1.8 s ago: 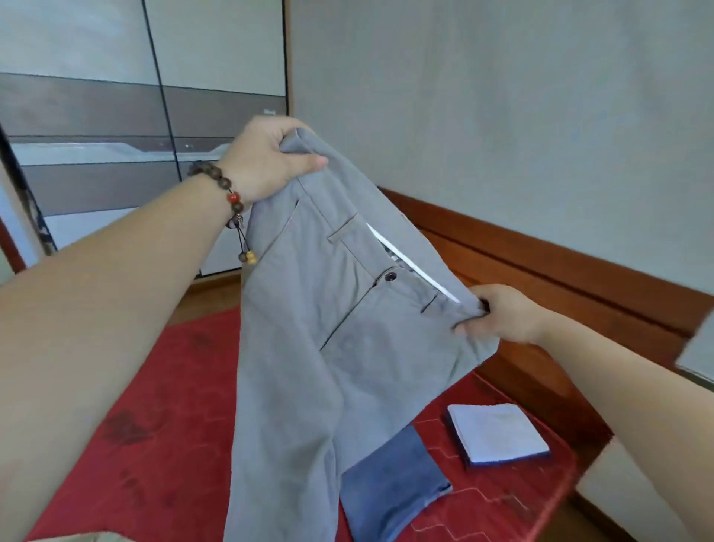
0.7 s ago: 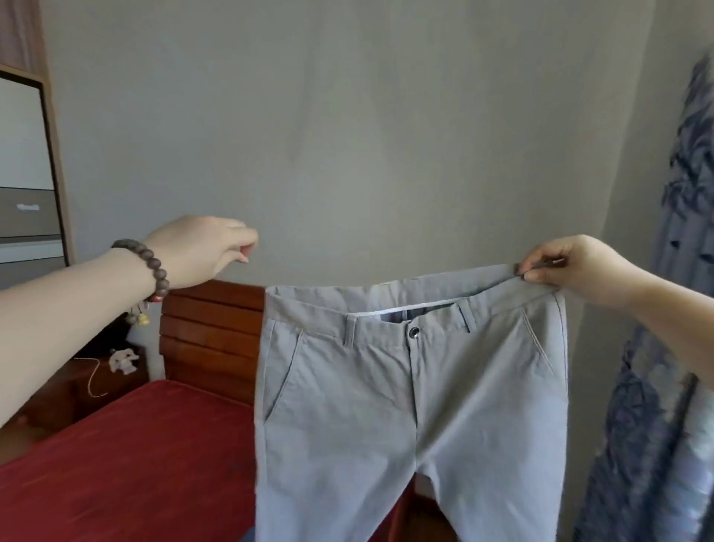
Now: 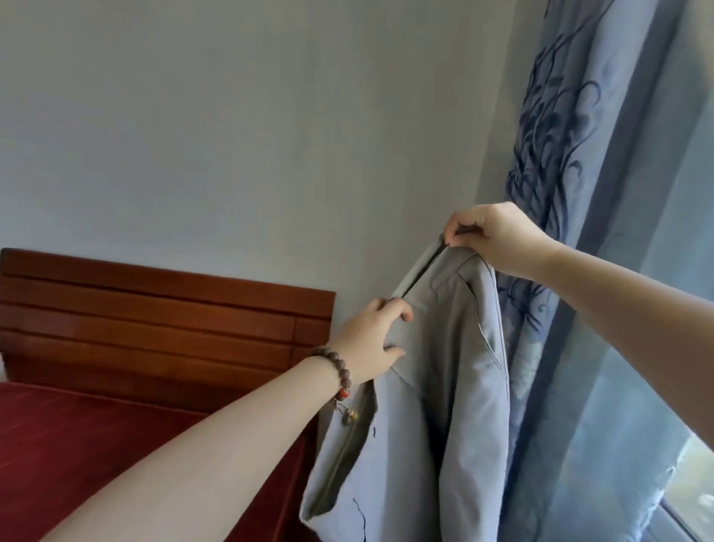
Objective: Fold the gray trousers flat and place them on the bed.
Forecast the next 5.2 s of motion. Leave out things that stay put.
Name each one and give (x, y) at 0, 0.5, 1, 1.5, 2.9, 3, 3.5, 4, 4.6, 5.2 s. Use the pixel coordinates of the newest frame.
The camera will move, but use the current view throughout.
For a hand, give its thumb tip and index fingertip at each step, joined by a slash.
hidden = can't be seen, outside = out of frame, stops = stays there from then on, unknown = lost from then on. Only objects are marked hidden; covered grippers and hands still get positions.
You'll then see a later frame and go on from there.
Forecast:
gray trousers: (430, 419) (451, 400) (432, 411) (397, 416) (387, 407) (380, 406) (365, 391) (359, 394) (332, 396) (341, 395)
left hand: (402, 349)/(409, 320) (353, 384)/(386, 334) (317, 365)/(300, 364) (306, 291)/(287, 289) (382, 295)/(383, 286) (377, 287)/(377, 279) (368, 294)/(362, 303) (376, 286)/(369, 288) (362, 292)/(336, 304) (348, 280)/(347, 275)
right hand: (457, 241)/(450, 243) (510, 229)/(503, 231) (511, 263)/(507, 262) (517, 284)/(515, 288) (375, 285)/(377, 270) (382, 302)/(383, 252) (390, 292)/(416, 284) (375, 277)/(381, 273) (362, 286)/(375, 284) (363, 288)/(389, 280)

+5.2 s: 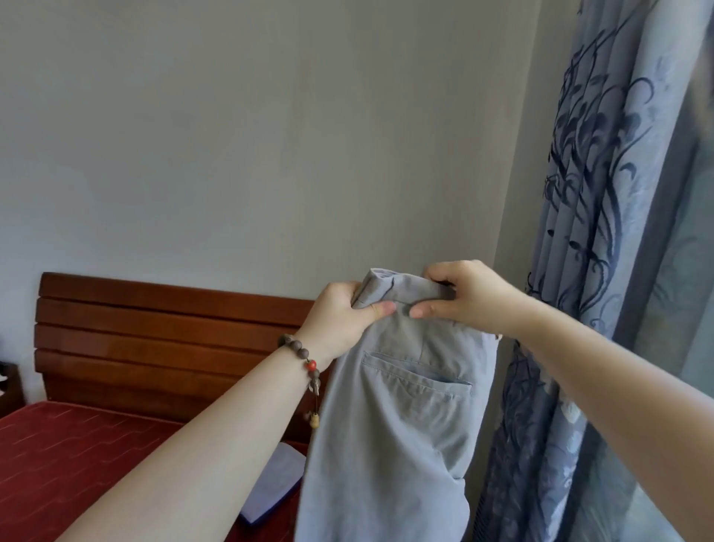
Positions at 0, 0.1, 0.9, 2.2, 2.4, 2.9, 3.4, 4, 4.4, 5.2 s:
gray trousers: (390, 430) (384, 424) (399, 420) (410, 418) (427, 417) (428, 423) (411, 395) (431, 433) (450, 478) outside
left hand: (390, 303)/(388, 297) (380, 296)/(381, 289) (362, 286)/(366, 279) (374, 253)/(374, 251) (374, 252)/(377, 251) (368, 269)/(352, 297) (363, 391)/(351, 380) (374, 325)/(362, 315) (356, 355)/(358, 348) outside
right hand: (407, 312)/(436, 302) (434, 329)/(445, 315) (448, 323)/(452, 292) (492, 415)/(505, 428) (508, 403)/(529, 425) (488, 301)/(490, 297) (474, 255)/(475, 244) (468, 292)/(457, 277) (476, 319)/(456, 306) outside

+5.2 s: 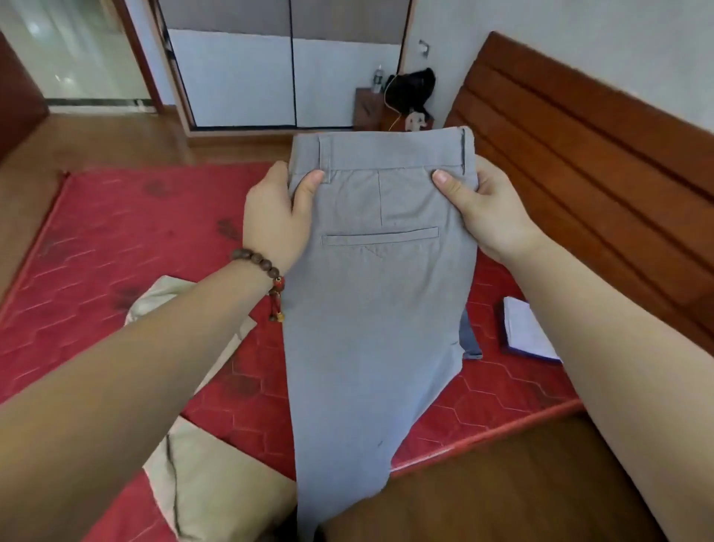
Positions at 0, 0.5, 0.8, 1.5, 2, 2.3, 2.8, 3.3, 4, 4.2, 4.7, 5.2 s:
gray trousers: (374, 330) (323, 283) (321, 318) (322, 335) (327, 352) (327, 352) (327, 352) (327, 352) (326, 356) (331, 359) (329, 359) (323, 359)
left hand: (312, 169)/(298, 194) (289, 208)/(283, 217) (279, 260)/(269, 263) (290, 280)/(280, 288) (312, 311)/(308, 299) (317, 339)/(312, 324) (323, 395)/(316, 377) (338, 455)/(328, 432) (309, 449)/(309, 462) (315, 445)/(319, 448) (321, 465)/(323, 474) (312, 405)/(309, 411)
right hand: (436, 177)/(429, 163) (342, 204)/(351, 208) (339, 255)/(351, 251) (332, 273)/(337, 274) (314, 311)/(313, 298) (322, 337)/(322, 324) (329, 393)/(330, 375) (345, 451)/(344, 428) (356, 440)/(355, 448) (375, 425)/(371, 433) (383, 454)/(386, 470) (361, 388)/(363, 397)

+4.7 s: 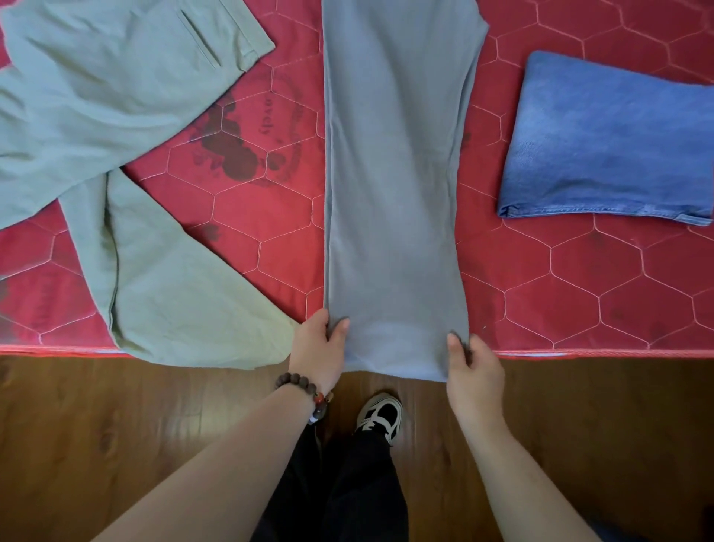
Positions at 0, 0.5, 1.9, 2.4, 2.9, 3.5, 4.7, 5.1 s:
left hand: (340, 317)/(341, 330) (346, 221)/(340, 229) (338, 44)/(331, 62) (376, 2)/outside (384, 27)/outside (387, 34)/outside (385, 150)/(385, 115) (376, 239)/(372, 202)
right hand: (449, 335)/(447, 358) (442, 217)/(440, 234) (467, 53)/(471, 51) (394, 50)/(393, 14) outside outside (389, 172)/(396, 142) (385, 245)/(389, 211)

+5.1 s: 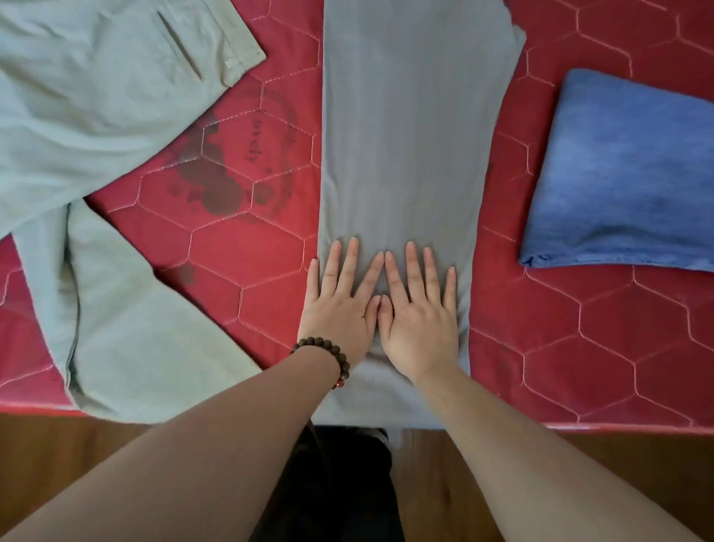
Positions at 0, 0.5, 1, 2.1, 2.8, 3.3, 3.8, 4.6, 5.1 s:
gray trousers: (402, 168) (402, 168) (402, 168) (404, 182) (412, 182) (414, 184) (421, 185) (412, 154) (408, 159)
left hand: (375, 291)/(372, 247) (365, 406)/(365, 358) (359, 344)/(368, 303) (333, 303)/(344, 326) (341, 204)/(347, 195) (346, 140)/(344, 135) (319, 116)/(335, 132) (326, 314)/(329, 324) (378, 312)/(373, 264)
right hand: (386, 295)/(392, 254) (387, 394)/(393, 347) (440, 339)/(439, 299) (442, 311)/(434, 317) (448, 228)/(446, 237) (451, 158)/(449, 167) (453, 125)/(447, 154) (461, 322)/(464, 337) (375, 308)/(376, 261)

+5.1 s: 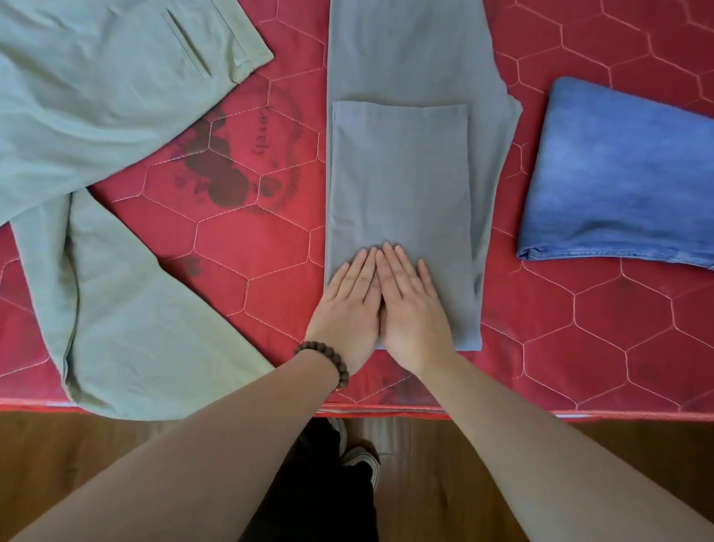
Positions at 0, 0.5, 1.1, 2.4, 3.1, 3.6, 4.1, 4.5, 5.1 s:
gray trousers: (407, 156) (407, 156) (407, 156) (407, 156) (407, 156) (402, 184) (392, 153) (394, 156) (398, 151)
left hand: (383, 302)/(378, 255) (384, 245)/(353, 199) (381, 163)/(371, 118) (370, 187)/(366, 157) (313, 178)/(359, 151) (332, 184)/(359, 182) (332, 170)/(342, 184) (338, 119)/(342, 135) (332, 101)/(321, 136)
right hand: (380, 299)/(381, 253) (421, 237)/(440, 201) (430, 131)/(441, 103) (362, 303)/(390, 256) (511, 214)/(466, 175) (481, 198)/(448, 186) (452, 163)/(443, 179) (443, 132)/(442, 141) (455, 120)/(456, 134)

